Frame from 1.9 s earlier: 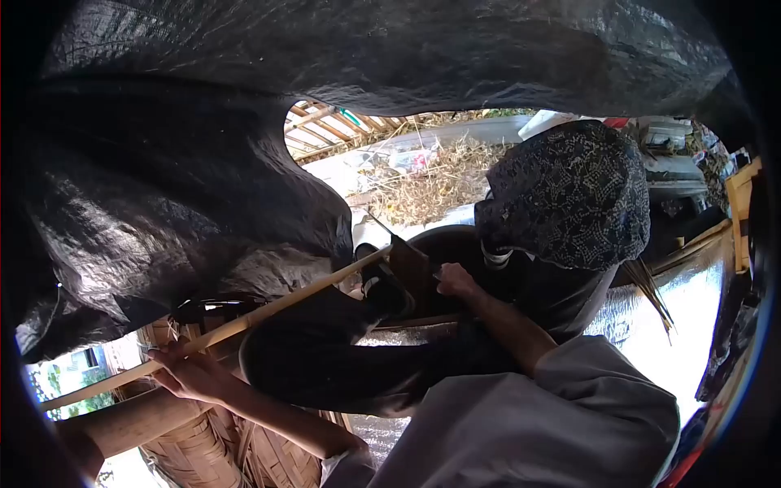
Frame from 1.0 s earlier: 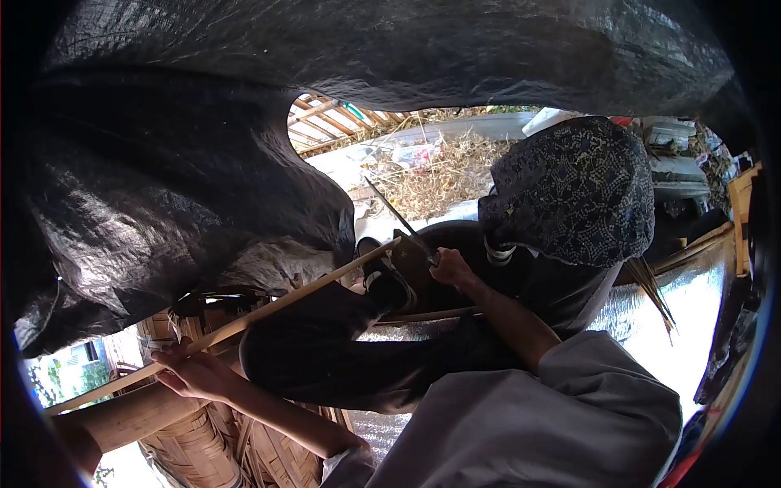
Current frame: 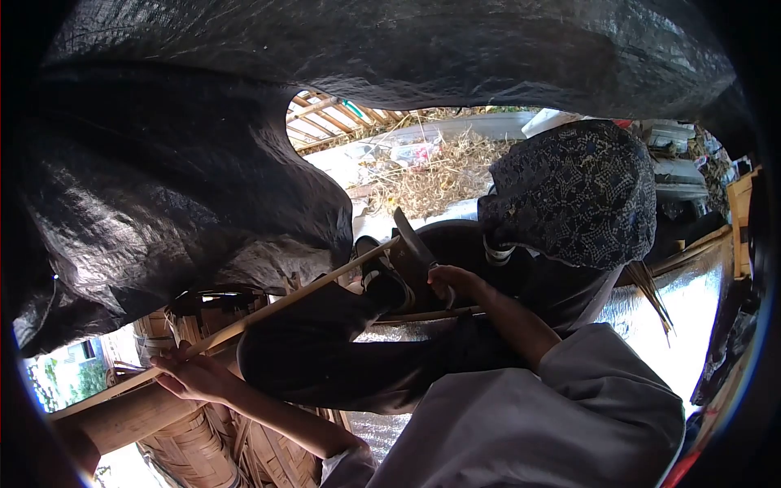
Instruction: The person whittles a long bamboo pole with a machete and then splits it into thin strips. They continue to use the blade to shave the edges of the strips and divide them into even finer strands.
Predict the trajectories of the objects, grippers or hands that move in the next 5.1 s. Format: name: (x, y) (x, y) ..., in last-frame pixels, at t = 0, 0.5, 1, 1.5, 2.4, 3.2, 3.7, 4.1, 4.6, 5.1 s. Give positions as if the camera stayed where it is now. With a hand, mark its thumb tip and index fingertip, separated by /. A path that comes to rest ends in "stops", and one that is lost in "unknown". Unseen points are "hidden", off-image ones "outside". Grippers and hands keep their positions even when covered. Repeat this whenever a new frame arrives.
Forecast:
flat bamboo strip: (229, 329) (228, 330) (219, 326) (198, 275) (211, 322) (198, 310) (175, 289) (161, 222) (332, 207) (475, 274)
steel machete: (420, 249) (419, 256) (425, 248) (429, 232) (392, 239) (396, 212) (445, 150) (415, 205) (488, 238) (525, 286)
left hand: (154, 360)/(160, 356) (154, 359)/(160, 356) (151, 355)/(160, 347) (142, 274)/(152, 269) (151, 337)/(159, 336) (137, 320)/(147, 316) (47, 294)/(52, 283) (39, 153)/(42, 143) (310, 248)/(220, 198) (496, 317)/(506, 301)
right hand: (431, 277)/(433, 284) (426, 284)/(433, 289) (430, 284)/(433, 287) (445, 275)/(451, 277) (428, 277)/(431, 267) (417, 254)/(424, 247) (451, 234)/(464, 225) (449, 304)/(444, 288) (522, 352)/(520, 341) (537, 324)/(520, 329)

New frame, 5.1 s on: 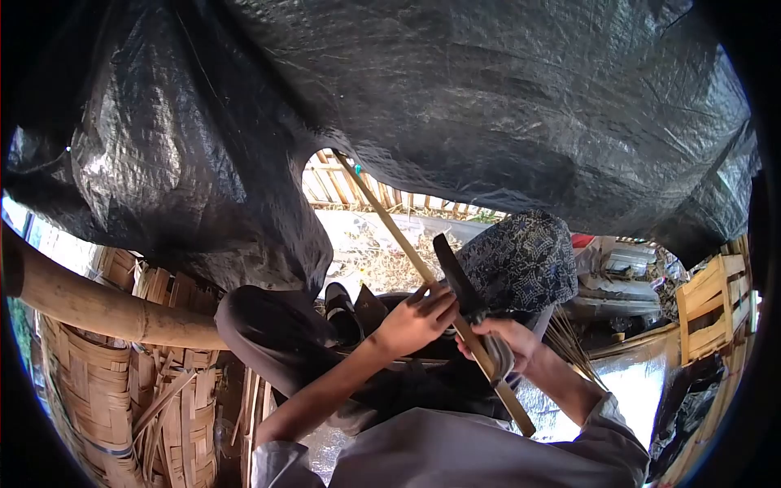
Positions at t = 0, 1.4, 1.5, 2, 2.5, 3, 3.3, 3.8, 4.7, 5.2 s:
flat bamboo strip: (433, 283) (385, 217) (385, 217) (384, 217) (388, 219) (387, 226) (383, 231) (358, 231) (364, 221) (362, 222)
steel machete: (467, 299) (371, 171) (372, 171) (372, 171) (373, 165) (382, 200) (387, 206) (387, 252) (383, 245) (375, 258)
left hand: (442, 322)/(452, 307) (389, 232)/(389, 230) (389, 232)/(388, 230) (390, 229)/(389, 233) (393, 232)/(393, 233) (394, 237)/(391, 241) (374, 230)/(355, 212) (320, 213)/(313, 202) (313, 222)/(309, 215) (302, 225)/(296, 219)
right hand: (474, 329)/(460, 337) (422, 284)/(457, 275) (422, 284)/(458, 276) (418, 281)/(453, 275) (413, 276)/(446, 267) (429, 293)/(452, 285) (439, 296)/(458, 290) (435, 321)/(443, 311) (414, 296)/(417, 291) (401, 291)/(404, 284)

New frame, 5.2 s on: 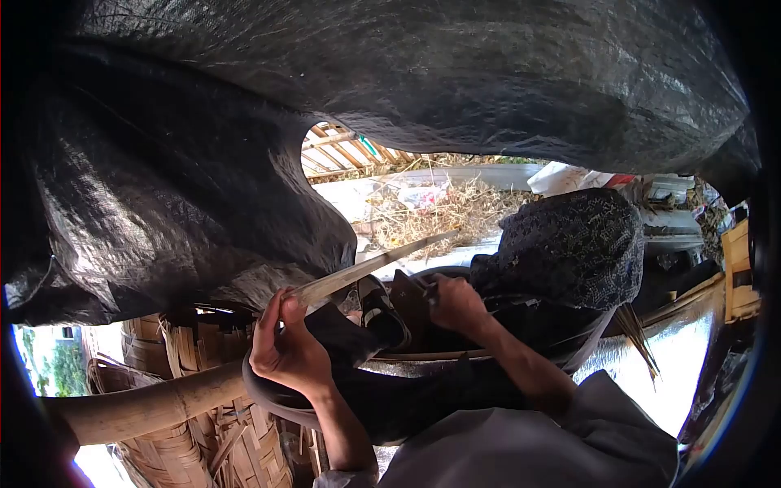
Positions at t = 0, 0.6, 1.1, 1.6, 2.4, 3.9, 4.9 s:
flat bamboo strip: (366, 267) (370, 264) (378, 268) (384, 277) (387, 280) (197, 338) (249, 310)
steel machete: (400, 266) (407, 270) (371, 261) (403, 255) (417, 264) (372, 282) (387, 295)
left hand: (288, 300)/(279, 292) (279, 300)/(274, 290) (252, 312)/(276, 294) (264, 326)/(303, 337) (276, 334)/(314, 347) unknown
right hand: (438, 300)/(440, 289) (438, 294)/(440, 286) (434, 297)/(432, 289) (449, 285)/(449, 276) (446, 282)/(446, 273) (438, 338)/(453, 330) (433, 329)/(433, 323)

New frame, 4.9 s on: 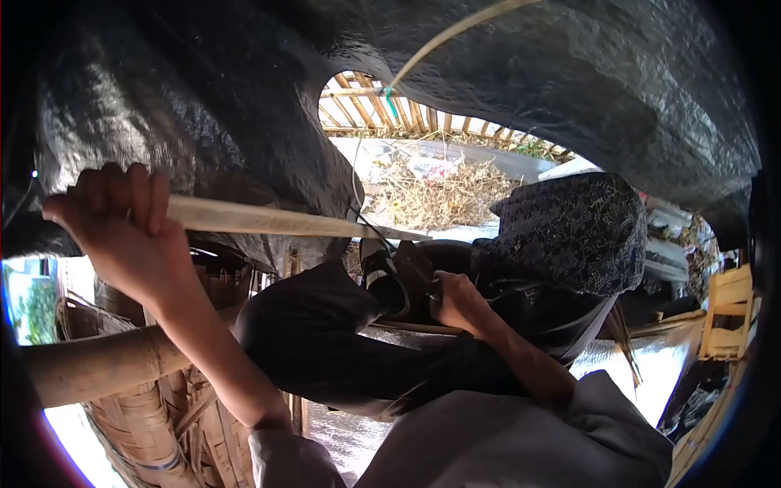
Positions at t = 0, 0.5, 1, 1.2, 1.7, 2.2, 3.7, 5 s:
flat bamboo strip: (262, 221) (295, 219) (312, 215) (311, 227) (313, 229) (302, 236) (288, 239) (282, 261)
steel machete: (393, 250) (393, 254) (382, 242) (407, 235) (409, 236) (403, 236) (404, 232) (384, 240)
left hand: (47, 206)/(104, 213) (44, 205)/(104, 214) (51, 190)/(112, 203) (47, 221)/(111, 225) (32, 222)/(96, 236) (26, 240)/(79, 252) (27, 241)/(69, 266) (34, 286)/(67, 309)
right hand: (436, 294)/(436, 287) (421, 297)/(421, 280) (416, 290)/(419, 281) (436, 286)/(437, 285) (433, 288)/(432, 283) (428, 284)/(428, 279) (425, 284)/(430, 280) (424, 297)/(419, 288)

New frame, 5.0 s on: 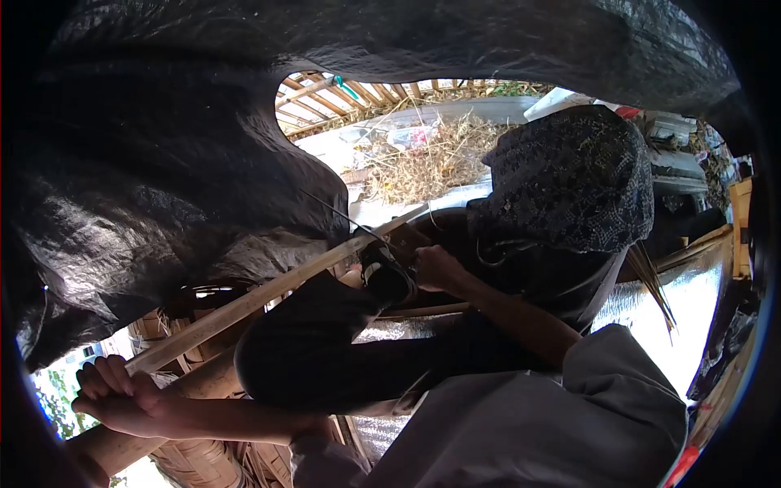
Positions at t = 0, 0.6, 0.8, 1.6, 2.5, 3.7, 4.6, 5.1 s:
flat bamboo strip: (254, 299) (256, 298) (257, 305) (254, 308) (252, 331) (239, 327) stops
steel machete: (369, 232) (366, 247) (390, 232) (368, 235) (419, 221) (388, 213) (334, 277) (368, 251)
left hand: (74, 392)/(102, 398) (73, 393)/(102, 399) (79, 404)/(109, 410) (86, 409)/(113, 412) (93, 451)/(111, 448) (258, 274)/(297, 296) (115, 361)/(175, 369) (119, 365)/(179, 368)
right hand: (424, 277)/(418, 269) (412, 278)/(407, 267) (440, 272)/(437, 260) (418, 270)/(417, 265) (450, 268)/(455, 264) (438, 262)/(441, 259) (401, 316)/(393, 298) (412, 296)/(408, 285)

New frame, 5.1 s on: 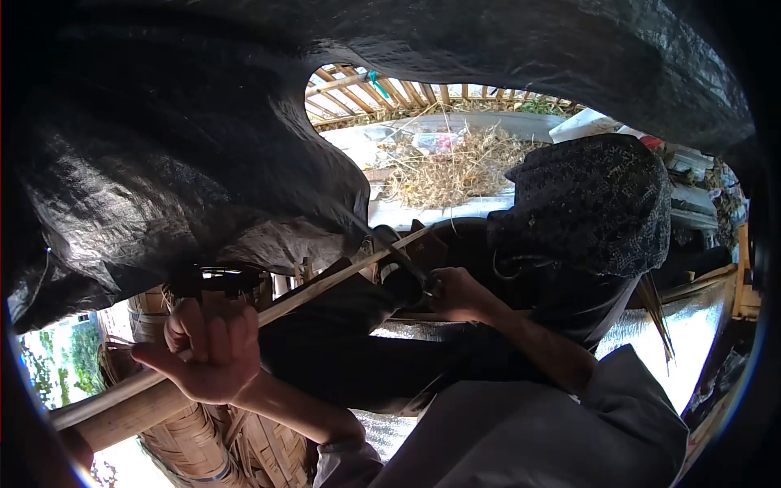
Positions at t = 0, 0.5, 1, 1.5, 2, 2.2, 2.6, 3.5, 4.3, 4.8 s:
flat bamboo strip: (261, 317) (275, 333) (260, 319) (259, 313) (257, 310) (261, 314) (258, 310) (214, 327) (118, 269) (147, 197)
steel machete: (393, 250) (384, 251) (373, 251) (405, 246) (378, 249) (410, 235) (360, 244) (416, 222) (467, 203) (433, 190)
left hand: (127, 345)/(196, 354) (147, 411)/(217, 384) (136, 340)/(195, 355) (136, 320)/(185, 337) (141, 310)/(183, 324) (145, 314)/(188, 322) (140, 311)/(180, 318) (136, 344)/(170, 348) (33, 283)/(20, 248) (117, 179)/(126, 161)
right hand: (432, 300)/(428, 288) (456, 278)/(455, 271) (402, 306)/(400, 287) (446, 291)/(442, 280) (415, 289)/(412, 278) (445, 289)/(443, 284) (414, 288)/(412, 280) (452, 277)/(455, 276) (490, 263)/(497, 259) (464, 276)/(477, 273)

